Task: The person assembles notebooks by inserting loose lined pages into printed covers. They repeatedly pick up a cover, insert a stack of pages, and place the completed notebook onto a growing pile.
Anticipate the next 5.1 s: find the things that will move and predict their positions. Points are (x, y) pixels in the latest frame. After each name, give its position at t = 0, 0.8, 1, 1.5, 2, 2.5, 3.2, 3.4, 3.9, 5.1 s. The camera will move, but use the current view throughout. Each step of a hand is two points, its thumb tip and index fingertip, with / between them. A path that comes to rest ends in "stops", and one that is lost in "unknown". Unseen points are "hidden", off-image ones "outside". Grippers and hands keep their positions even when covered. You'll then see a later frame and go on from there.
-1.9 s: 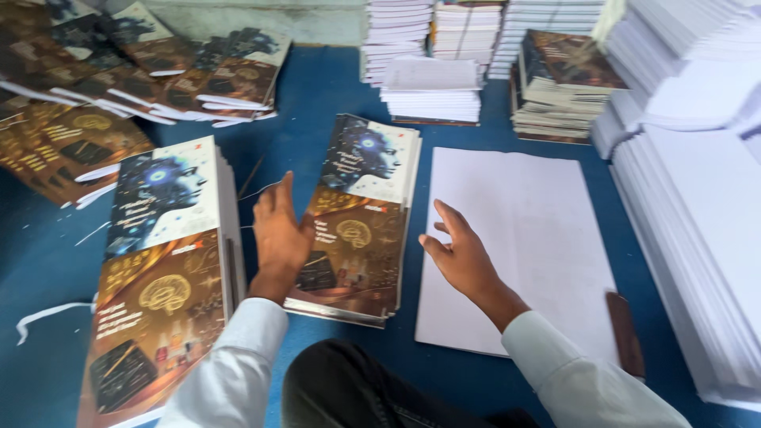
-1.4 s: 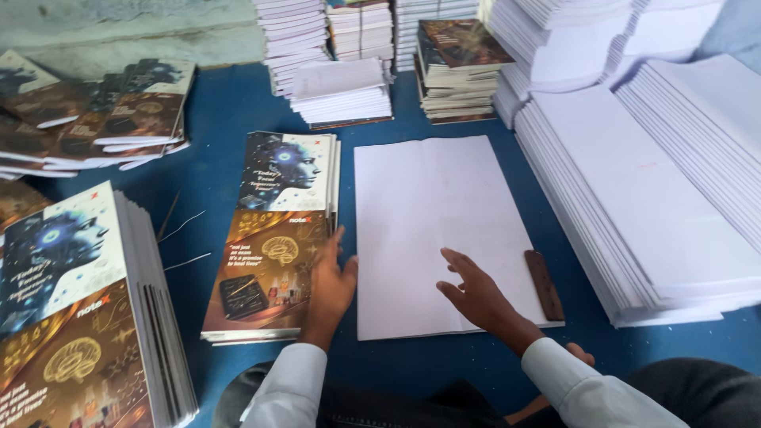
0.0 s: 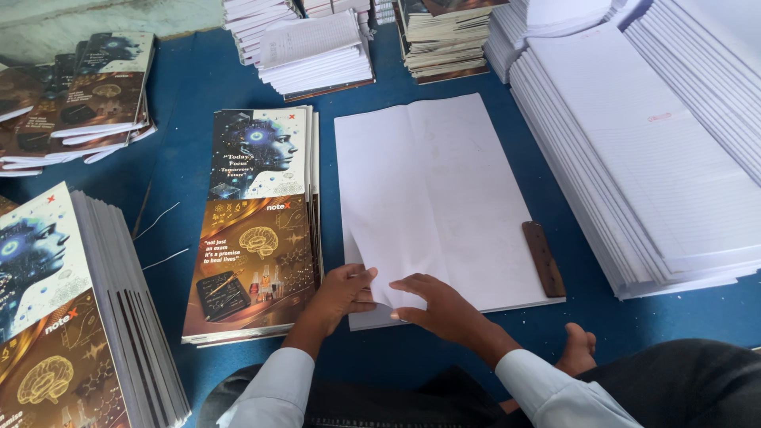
left hand: (375, 268)/(375, 274) (380, 268)/(374, 272) (377, 269)/(373, 273) (352, 273)/(338, 259) (354, 241)/(359, 254) (358, 267)/(359, 264) (346, 267)/(346, 262) (345, 265)/(342, 260) (350, 266)/(346, 260) (349, 262)/(340, 246)
right hand: (396, 316)/(394, 287) (399, 296)/(395, 298) (408, 291)/(409, 289) (414, 274)/(414, 276) (393, 305)/(389, 301) (462, 271)/(465, 254) (543, 264)/(555, 250) (541, 260)/(559, 244) (572, 206)/(588, 184) (629, 187)/(666, 179)

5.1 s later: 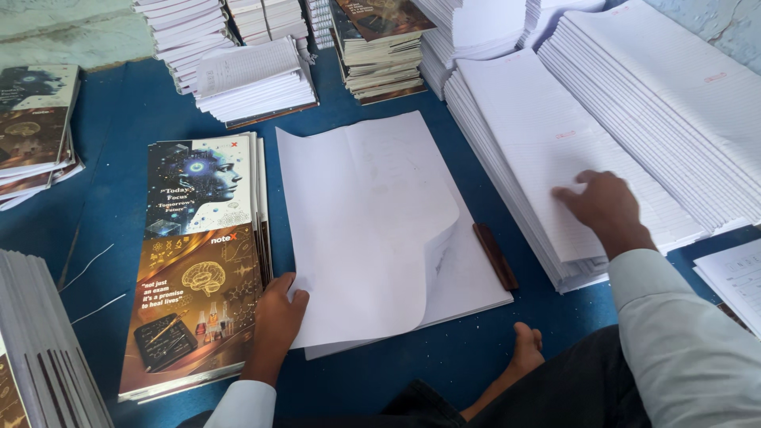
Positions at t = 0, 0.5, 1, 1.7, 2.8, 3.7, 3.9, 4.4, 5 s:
white index sheet: (369, 226) (368, 225) (372, 225) (358, 226) (358, 228) (352, 231) (353, 230) (342, 234) (370, 203)
bundle of lined pages: (549, 149) (543, 152) (541, 159) (501, 150) (425, 199) (402, 217) (404, 219) (405, 222) (426, 232)
left hand: (301, 290)/(290, 274) (299, 290)/(290, 274) (291, 286)/(283, 271) (295, 286)/(295, 270) (291, 284)/(288, 266) (299, 285)/(294, 266) (300, 285)/(294, 267) (305, 276)/(305, 256) (402, 253)/(405, 236)
right hand: (553, 192)/(583, 182) (558, 191)/(619, 186) (567, 193)/(602, 197) (537, 163)/(541, 160) (458, 214)/(460, 205) (432, 234)/(437, 222) (434, 236)/(438, 225) (436, 238)/(448, 229) (439, 252)/(447, 242)

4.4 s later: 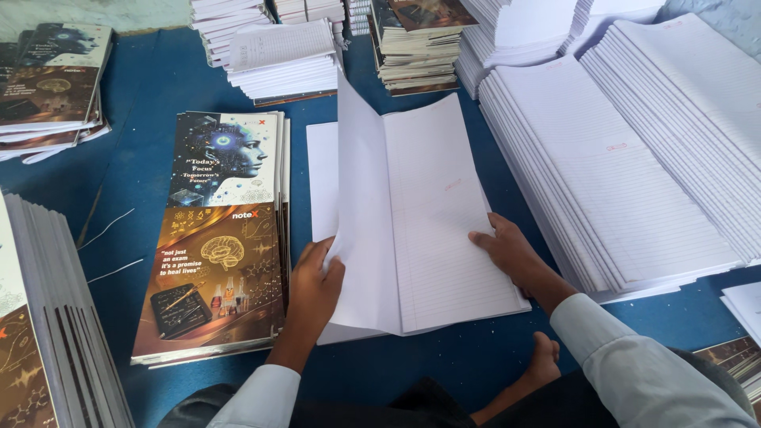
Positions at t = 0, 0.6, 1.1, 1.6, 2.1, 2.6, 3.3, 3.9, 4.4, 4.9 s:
white index sheet: (378, 219) (409, 191) (435, 208) (433, 221) (425, 214) (410, 205) stops
bundle of lined pages: (442, 214) (460, 228) (467, 227) hidden hidden hidden hidden hidden hidden hidden
left hand: (337, 257)/(338, 237) (438, 245)/(442, 228) (475, 247)/(463, 249) (398, 234)/(391, 224) (372, 217)/(367, 216) (367, 223)/(366, 207) (351, 202)/(374, 204) stops
right hand: (471, 234)/(483, 227) (470, 249)/(477, 240) (474, 232)/(478, 233) (463, 223)/(465, 226) (452, 217)/(446, 211) (447, 223)/(438, 210) (453, 224)/(445, 216) (456, 226)/(449, 224) (449, 223)/(444, 218) (452, 224)/(445, 218)

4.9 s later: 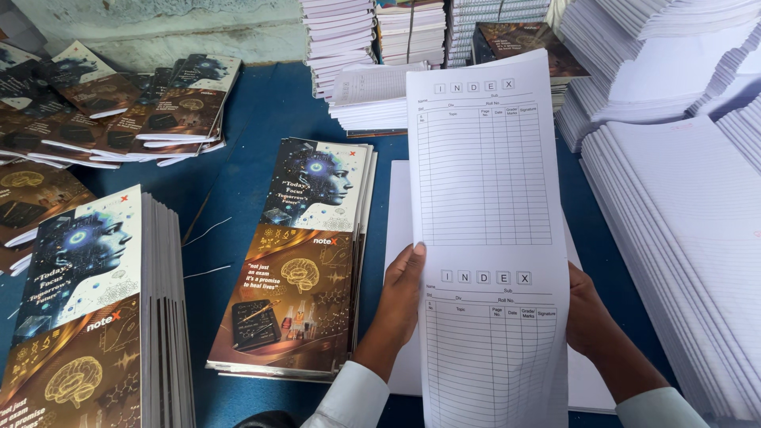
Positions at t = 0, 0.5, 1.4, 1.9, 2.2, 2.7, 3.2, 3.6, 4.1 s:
white index sheet: (490, 256) (489, 257) (488, 256) (483, 256) (476, 258) (493, 256) (486, 239) (469, 235) (486, 236)
left hand: (421, 246)/(443, 249) (420, 245)/(443, 250) (420, 246)/(441, 248) (431, 250)/(442, 253) (437, 263)/(441, 257) (446, 270)/(450, 257) (435, 267)/(440, 252) (420, 256)/(424, 244) (415, 251)/(423, 244)
right hand: (529, 283)/(520, 274) (526, 283)/(520, 272) (530, 282)/(522, 271) (526, 284)/(516, 275) (520, 290)/(510, 280) (568, 256)/(528, 253) (567, 247)/(523, 249) (502, 277)/(503, 265) (521, 264)/(515, 259)

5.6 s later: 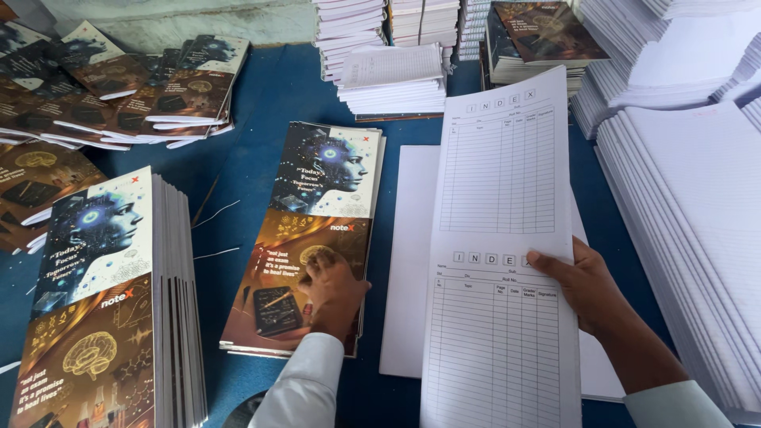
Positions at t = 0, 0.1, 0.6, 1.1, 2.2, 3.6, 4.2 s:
white index sheet: (502, 250) (502, 250) (508, 251) (512, 262) (521, 285) hidden hidden
printed noteX notebook cover: (316, 224) (319, 224) (349, 226) (388, 229) (475, 252) (486, 218) (491, 227)
left hand: (369, 286)/(329, 248) (374, 286)/(339, 257) (386, 252)/(377, 251) (399, 236)/(398, 234) (474, 287)/(480, 283) (405, 222)/(425, 224) (409, 226)/(431, 229)
right hand: (531, 256)/(529, 247) (532, 257)/(531, 248) (538, 256)/(537, 246) (539, 261)/(543, 252) (529, 284)/(530, 275) (531, 270)/(521, 258) (537, 263)/(525, 255)

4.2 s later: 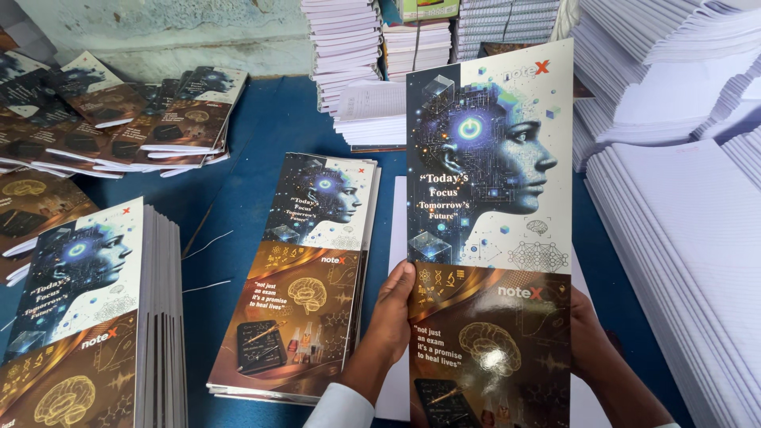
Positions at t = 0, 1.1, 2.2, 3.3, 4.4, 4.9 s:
printed noteX notebook cover: (490, 266) (496, 273) (502, 277) (494, 281) (487, 279) (466, 261)
left hand: (408, 264)/(429, 266) (411, 266)/(434, 273) (415, 268)/(436, 275) (406, 265)/(430, 270) (433, 281)/(436, 273) (411, 267)/(412, 258)
right hand: (536, 302)/(524, 293) (542, 304)/(532, 296) (546, 301)/(535, 287) (540, 305)/(530, 297) (546, 287)/(528, 295) (521, 334)/(510, 333)

